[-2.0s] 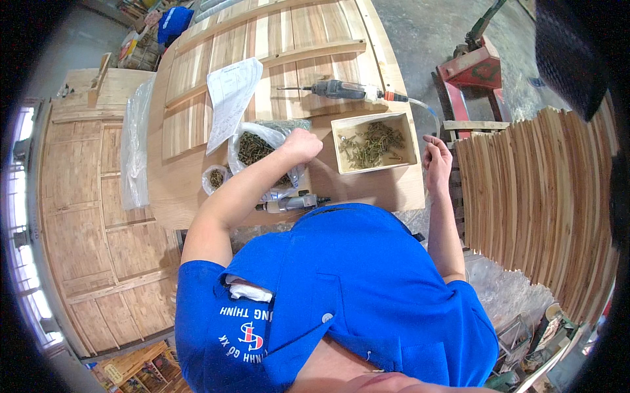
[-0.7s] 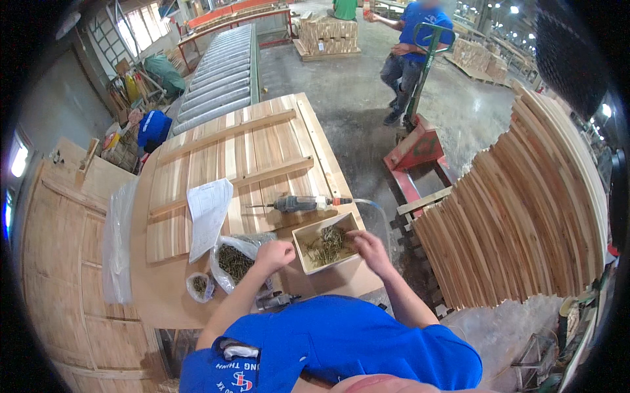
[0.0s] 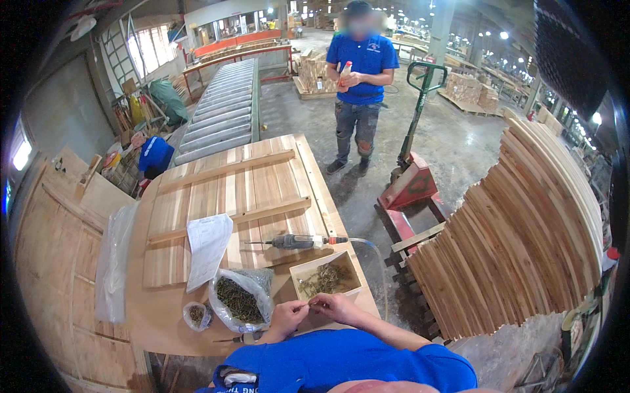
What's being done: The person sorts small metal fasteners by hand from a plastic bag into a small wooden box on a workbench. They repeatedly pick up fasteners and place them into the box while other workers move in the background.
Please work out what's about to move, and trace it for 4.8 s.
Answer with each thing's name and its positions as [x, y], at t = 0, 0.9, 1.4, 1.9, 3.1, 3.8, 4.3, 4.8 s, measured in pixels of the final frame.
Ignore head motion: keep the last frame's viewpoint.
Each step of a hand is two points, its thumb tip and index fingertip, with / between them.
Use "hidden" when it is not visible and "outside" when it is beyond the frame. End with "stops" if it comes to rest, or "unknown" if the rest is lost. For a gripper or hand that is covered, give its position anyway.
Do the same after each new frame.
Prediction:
right hand: [316, 308]/[314, 302] [314, 306]/[309, 301] [317, 310]/[309, 302] [317, 308]/[316, 302] [315, 310]/[313, 305] [318, 309]/[317, 304] [328, 304]/[321, 295] [329, 293]/[329, 291]

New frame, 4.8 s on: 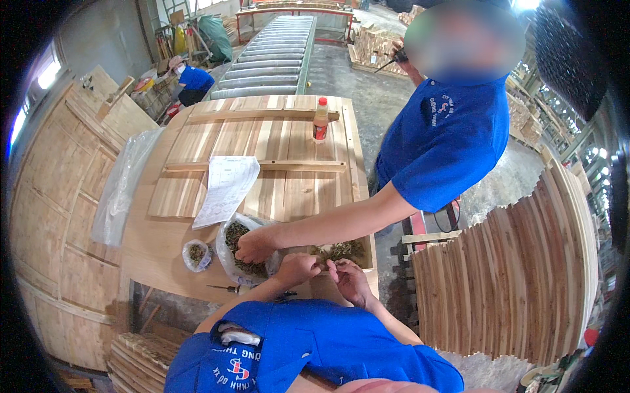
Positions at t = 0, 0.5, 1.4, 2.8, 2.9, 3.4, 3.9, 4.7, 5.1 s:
large plastic bag of screws: [242, 246] [242, 246] [242, 246] [242, 246] [242, 246] [242, 246] [242, 246] [256, 244] [254, 245]
handful of small metal fasteners: [326, 265] [310, 265] [327, 264] [321, 253] [320, 247] [324, 248] [330, 243] hidden hidden
left hand: [321, 266]/[315, 264] [308, 256]/[312, 255] [314, 260]/[320, 261] [315, 253]/[316, 254] [314, 247]/[314, 247] [323, 252]/[323, 249] [327, 248]/[327, 243] [258, 239]/[264, 235] [252, 241]/[257, 240]
right hand: [341, 265]/[342, 264] [344, 260]/[343, 261] [333, 267]/[333, 265] [325, 258]/[325, 252] [326, 250]/[326, 242] [328, 251]/[325, 244] [332, 245]/[327, 240] [358, 249]/[356, 243] [353, 253]/[351, 243]

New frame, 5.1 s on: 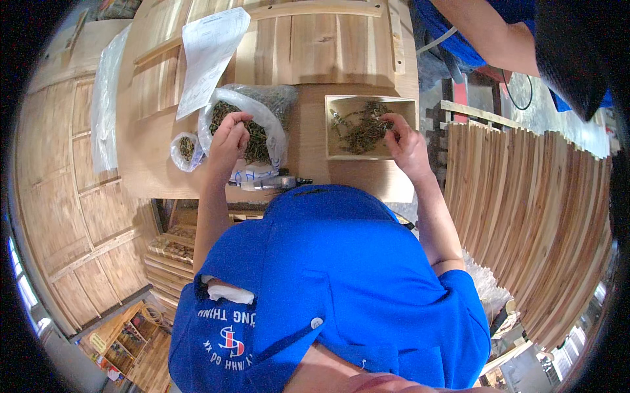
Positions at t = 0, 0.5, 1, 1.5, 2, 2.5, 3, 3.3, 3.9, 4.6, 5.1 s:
large plastic bag of screws: [248, 130] [243, 125] [238, 119] [247, 117] [257, 120] [261, 116] [241, 121] stops
left hand: [245, 125]/[252, 120] [283, 160]/[267, 149] [253, 139]/[248, 139] [253, 153]/[254, 153] [246, 175]/[250, 175] [245, 161]/[251, 164] [243, 160]/[248, 168] [237, 160]/[242, 165] [238, 171]/[239, 171] [247, 171]/[252, 168] [245, 171]/[251, 169]
right hand: [390, 133]/[388, 119] [383, 145]/[385, 131] [362, 177]/[361, 167] [290, 148]/[292, 133] [295, 145]/[301, 137] [298, 142]/[307, 138] [248, 167]/[250, 161] [243, 169]/[243, 166] [244, 142]/[235, 126] [251, 141]/[249, 129] [256, 145]/[254, 135]

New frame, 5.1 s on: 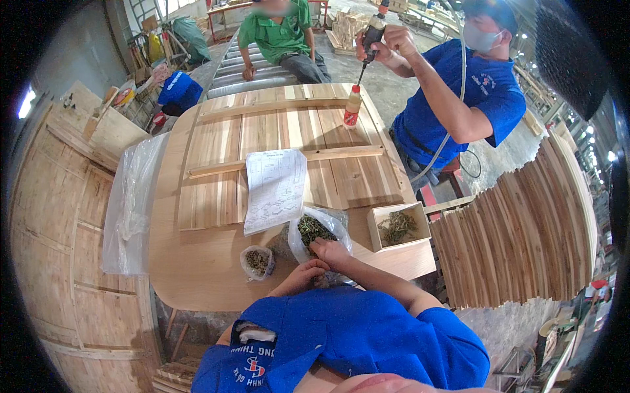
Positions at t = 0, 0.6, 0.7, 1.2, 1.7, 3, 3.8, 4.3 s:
handful of small metal fasteners: hidden hidden hidden [324, 250] [321, 249] [333, 264] [385, 252] [394, 240]
left hand: [324, 271]/[328, 269] [323, 270]/[327, 269] [324, 270]/[328, 269] [319, 253]/[319, 259] [325, 253]/[327, 260] [319, 260]/[323, 255] [386, 242]/[389, 241] [387, 242]/[387, 243]
right hand: [319, 257]/[316, 249] [319, 255]/[318, 250] [321, 253]/[319, 248] [329, 249]/[325, 247] [325, 246]/[320, 246] [344, 252]/[345, 257] [418, 242]/[421, 244] [401, 241]/[403, 239]

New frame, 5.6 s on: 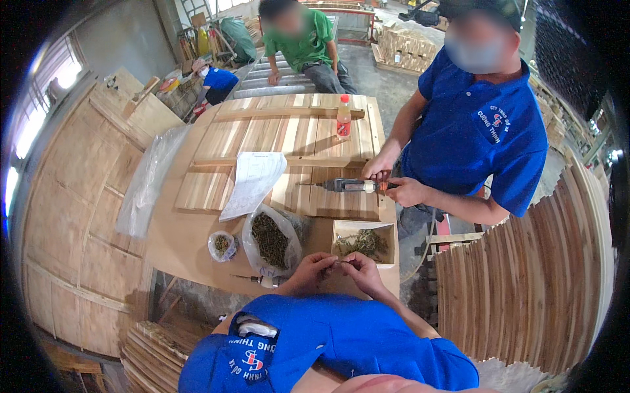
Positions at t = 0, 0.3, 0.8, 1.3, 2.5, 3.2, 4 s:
handful of small metal fasteners: [339, 260] [340, 262] [340, 258] [336, 257] [353, 260] [364, 252] [326, 251]
left hand: [334, 259]/[338, 260] [334, 259]/[337, 260] [336, 258]/[336, 258] [331, 252]/[332, 254] [350, 256]/[350, 256] [344, 238]/[339, 238] [325, 242]/[331, 239]
right hand: [343, 266]/[344, 263] [343, 266]/[343, 264] [343, 261]/[342, 262] [344, 261]/[342, 265] [356, 259]/[351, 260] [370, 258]/[368, 250] [368, 259]/[363, 251]

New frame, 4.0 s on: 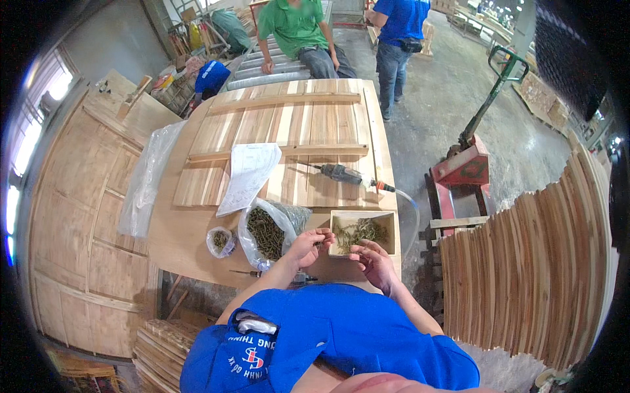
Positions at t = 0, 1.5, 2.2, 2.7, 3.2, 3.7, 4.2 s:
handful of small metal fasteners: [323, 244] [345, 253] [346, 247] [347, 246] [346, 245] [336, 239] [327, 247]
left hand: [323, 235]/[329, 231] [339, 249]/[341, 247] [341, 248]/[343, 247] [344, 247]/[342, 249] [345, 244]/[340, 244] [335, 239]/[335, 240] [323, 239]/[327, 240]
right hand: [366, 251]/[361, 242] [350, 252]/[350, 253] [344, 254]/[344, 243] [347, 251]/[351, 248] [355, 248]/[355, 245] [378, 244]/[380, 235] [370, 240]/[368, 239]

